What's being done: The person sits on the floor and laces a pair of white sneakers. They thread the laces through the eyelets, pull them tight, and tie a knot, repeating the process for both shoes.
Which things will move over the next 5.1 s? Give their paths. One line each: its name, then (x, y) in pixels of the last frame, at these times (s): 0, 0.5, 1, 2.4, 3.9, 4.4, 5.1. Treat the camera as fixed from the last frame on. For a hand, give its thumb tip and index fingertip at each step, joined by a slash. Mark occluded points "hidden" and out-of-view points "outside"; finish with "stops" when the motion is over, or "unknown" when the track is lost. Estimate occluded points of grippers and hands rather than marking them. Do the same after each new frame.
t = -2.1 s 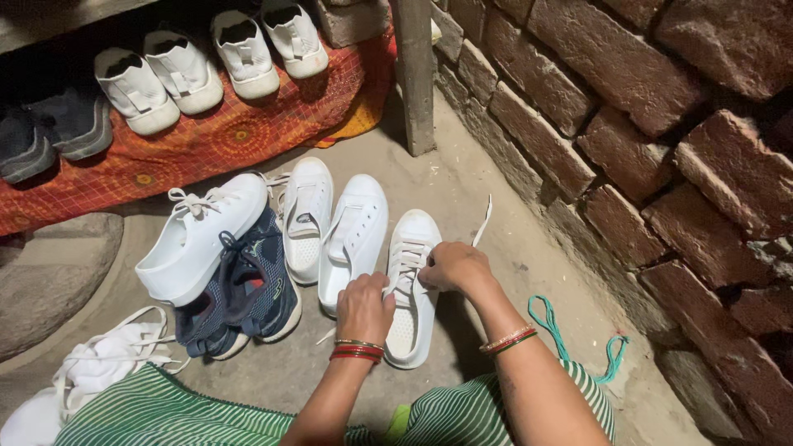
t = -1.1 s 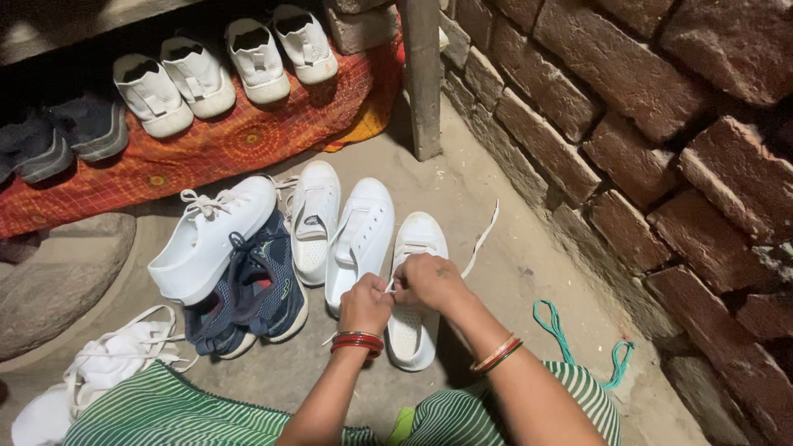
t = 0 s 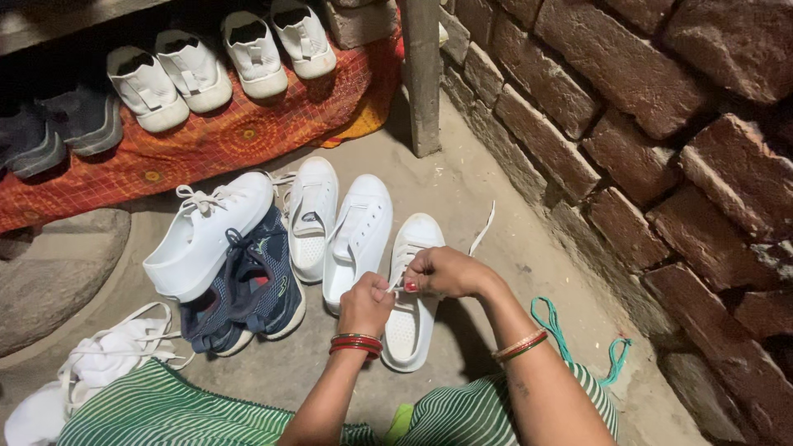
white shoelace: (401, 278) (412, 273) (401, 279) (383, 278) (426, 272) (412, 261) (405, 262)
left hand: (388, 294)/(383, 285) (384, 294)/(379, 290) (393, 295)/(387, 291) (356, 257)/(349, 242) (424, 293)/(414, 288) (412, 274)/(408, 278) (407, 270)/(404, 254)
right hand: (411, 285)/(414, 288) (436, 262)/(438, 248) (408, 301)/(413, 290) (420, 278)/(436, 274) (417, 237)/(414, 238) (415, 251)/(412, 233) (409, 271)/(409, 274)

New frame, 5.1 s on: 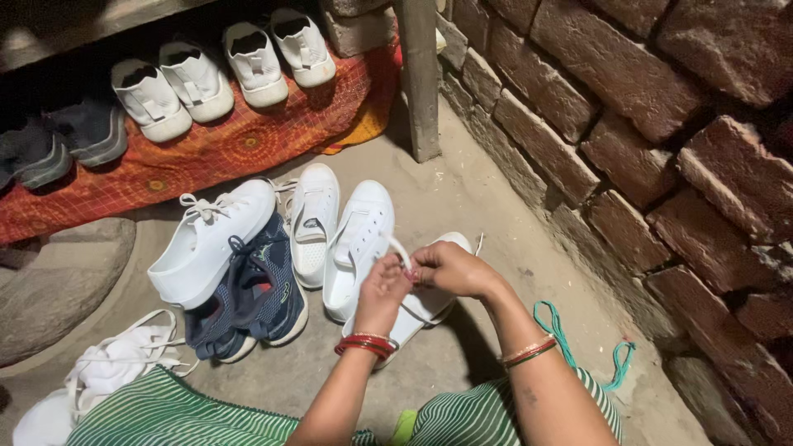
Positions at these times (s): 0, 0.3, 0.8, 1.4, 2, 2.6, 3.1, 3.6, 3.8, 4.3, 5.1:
white sneaker: (415, 302) (420, 303) (423, 304) (412, 314) (410, 312) (411, 316) (407, 325) (408, 331) (412, 332) (395, 341) (408, 310)
white shoelace: (406, 268) (426, 254) (424, 261) (419, 266) (430, 249) (422, 260) (403, 294) (401, 300) (403, 299) (398, 296) (399, 281)
left hand: (408, 275)/(405, 259) (421, 301)/(423, 292) (412, 309)/(410, 292) (405, 307)/(403, 307) (389, 298)/(391, 280) (394, 306)/(391, 295) (398, 310)/(394, 306) (396, 307)/(394, 306) (395, 303)/(395, 302) (384, 307)/(381, 290) (372, 315)/(376, 291)
right hand: (410, 276)/(410, 279) (448, 220)/(439, 215) (442, 224)/(443, 185) (423, 239)/(414, 230) (492, 200)/(477, 165) (441, 220)/(433, 205) (404, 308)/(398, 295) (405, 329)/(395, 294) (406, 329)/(391, 295) (393, 314)/(393, 296) (396, 259)/(401, 268)

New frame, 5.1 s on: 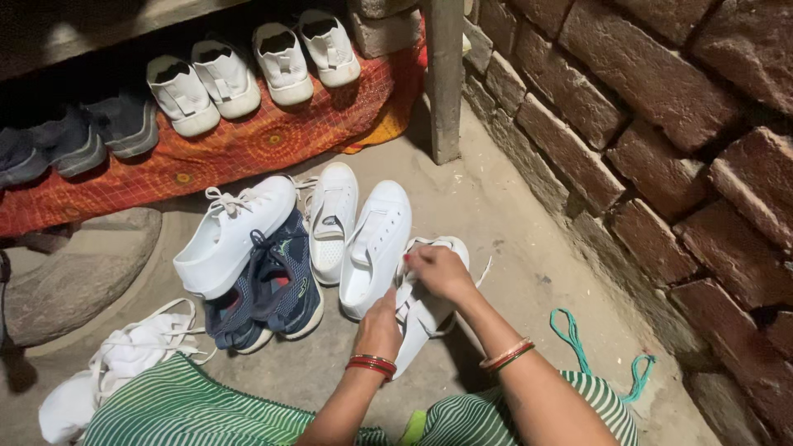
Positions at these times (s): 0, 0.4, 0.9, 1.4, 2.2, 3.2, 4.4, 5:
white sneaker: (421, 310) (425, 313) (426, 310) (426, 309) (418, 302) (422, 311) (455, 319) (452, 323)
white shoelace: (414, 280) (423, 278) (436, 273) (427, 274) (415, 275) (416, 290) (407, 268) (457, 264)
left hand: (385, 313)/(391, 289) (393, 315)/(402, 285) (394, 314)/(406, 285) (395, 319)/(406, 287) (396, 315)/(402, 284) (404, 289)/(402, 287) (345, 240)/(347, 237) (401, 251)/(393, 230)
right hand: (411, 259)/(417, 267) (427, 275)/(447, 278) (451, 229)/(443, 233) (438, 263)/(430, 250) (416, 274)/(414, 267) (420, 320)/(425, 299) (436, 324)/(445, 307) (464, 212)/(458, 210)

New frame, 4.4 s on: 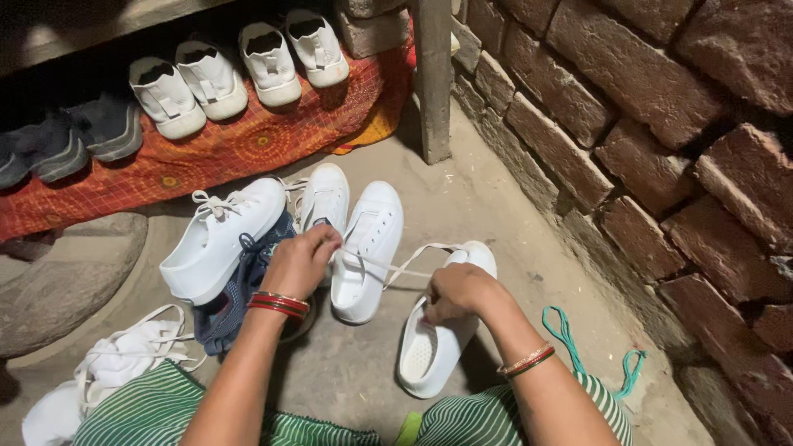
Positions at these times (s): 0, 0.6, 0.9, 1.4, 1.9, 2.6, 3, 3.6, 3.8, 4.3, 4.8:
white sneaker: (447, 320) (445, 324) (445, 322) (416, 310) stops
white shoelace: (399, 269) (449, 263) (465, 278) (441, 276) (415, 274) (415, 281) (414, 285) (410, 290) (408, 292) (410, 287) (417, 273)
left hand: (335, 242)/(336, 238) (392, 252)/(384, 230) (423, 321)/(412, 289) (384, 312)/(381, 307) (395, 315)/(388, 293) (419, 333)/(413, 328) (413, 392)/(390, 392) (402, 304)/(399, 287) (399, 304)/(399, 289) (397, 307)/(399, 294) (395, 308)/(399, 295)
right hand: (429, 324)/(438, 307) (456, 211)/(449, 209) (529, 184)/(526, 181) (503, 222)/(524, 211) (427, 264)/(437, 265) (420, 259)/(410, 262) (427, 262)/(427, 263) (415, 284)/(418, 270) (412, 284)/(415, 275) (422, 272)/(422, 266) (433, 247)/(438, 239)

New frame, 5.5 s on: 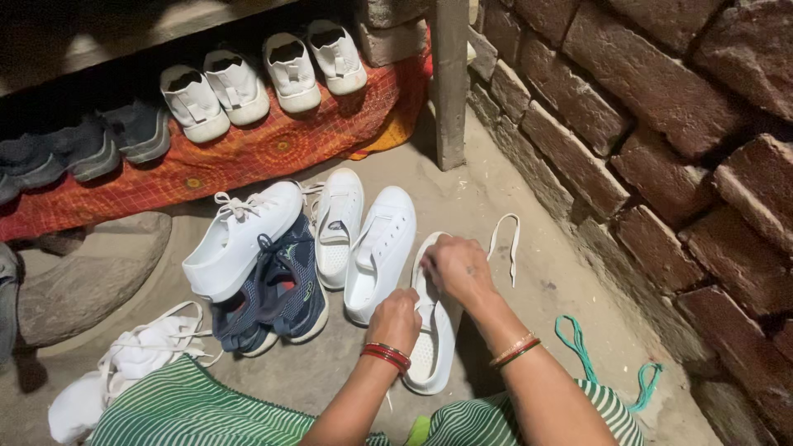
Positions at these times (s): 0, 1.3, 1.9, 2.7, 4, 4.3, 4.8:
white sneaker: (434, 313) (446, 324) (431, 326) (427, 326) stops
white shoelace: (429, 280) (462, 270) (453, 280) (440, 276) (375, 302) (386, 300) (373, 316)
left hand: (409, 310)/(414, 301) (411, 314)/(414, 309) (409, 322)/(407, 296) (432, 336)/(422, 300) (311, 255)/(318, 269) (356, 266)/(349, 254) (434, 328)/(421, 308)
right hand: (426, 260)/(435, 262) (535, 206)/(530, 205) (483, 245)/(477, 231) (434, 290)/(437, 277) (449, 305)/(454, 295) (447, 305)/(451, 294) (433, 293)/(445, 285)

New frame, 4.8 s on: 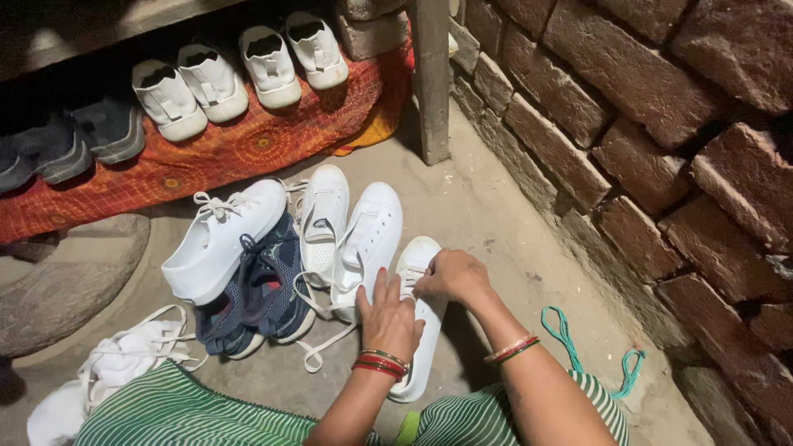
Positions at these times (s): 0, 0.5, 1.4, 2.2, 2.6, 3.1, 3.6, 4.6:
white shoelace: (362, 316) (400, 287) (414, 281) (413, 284) (418, 289) (403, 273) (403, 270) (418, 262)
left hand: (423, 326)/(409, 306) (415, 325)/(401, 309) (430, 320)/(417, 297) (420, 300)/(417, 294) (433, 310)/(423, 297) (417, 284)/(416, 290) (384, 238)/(392, 242) (424, 311)/(416, 298)
right hand: (421, 291)/(433, 282) (412, 273)/(418, 279) (416, 253)/(407, 253) (430, 301)/(420, 287) (419, 278)/(406, 251) (433, 310)/(424, 282) (433, 311)/(420, 279) (442, 239)/(436, 245)

